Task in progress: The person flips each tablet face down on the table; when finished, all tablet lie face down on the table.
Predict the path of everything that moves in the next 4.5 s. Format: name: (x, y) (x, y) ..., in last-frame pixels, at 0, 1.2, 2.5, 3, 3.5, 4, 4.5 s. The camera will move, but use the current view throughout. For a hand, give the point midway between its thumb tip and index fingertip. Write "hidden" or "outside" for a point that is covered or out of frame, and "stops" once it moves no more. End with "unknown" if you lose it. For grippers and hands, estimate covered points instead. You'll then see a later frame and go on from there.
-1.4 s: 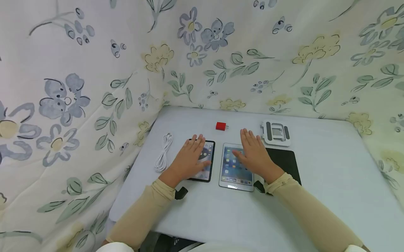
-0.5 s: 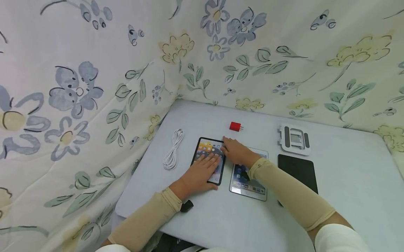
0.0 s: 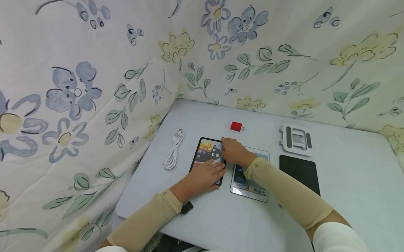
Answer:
gray tablet with thin black bezel: (208, 161) (213, 155) (210, 160) stops
gold tablet with white bezel: (251, 174) (251, 174) (251, 174) (251, 174) (251, 174) (253, 171) (260, 171)
left hand: (222, 180) (205, 168) (205, 158) (240, 172) (266, 195) (273, 198) (280, 200)
right hand: (222, 144) (216, 131) (240, 146) (267, 151) (266, 152) (265, 151) (272, 148)

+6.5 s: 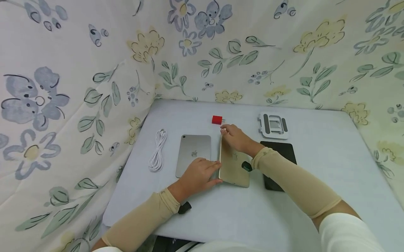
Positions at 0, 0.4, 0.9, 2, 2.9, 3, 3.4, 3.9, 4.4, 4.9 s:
dark gray tablet with black front: (280, 166) (280, 166) (280, 166) (280, 166) (280, 166) (280, 166) (280, 165) (282, 164) (285, 160) (275, 160)
left hand: (222, 174) (223, 178) (223, 179) (247, 176) (280, 184) (279, 183) (274, 178) (272, 175) (273, 176) (277, 167)
right hand: (221, 129) (218, 134) (219, 135) (259, 137) (292, 140) (292, 140) (293, 145) (295, 143) (299, 136) (282, 133)

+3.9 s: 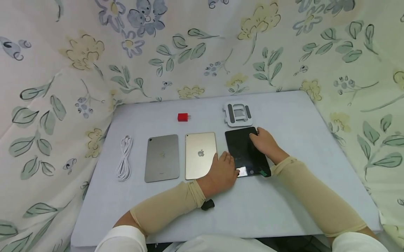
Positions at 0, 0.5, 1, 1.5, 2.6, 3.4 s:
dark gray tablet with black front: (247, 151) (248, 147) (236, 149) (224, 151) (229, 151) (244, 155)
left hand: (235, 164) (235, 165) (234, 156) (220, 145) (219, 152) (229, 161)
right hand: (255, 130) (254, 123) (234, 123) (220, 132) (231, 139) (245, 143)

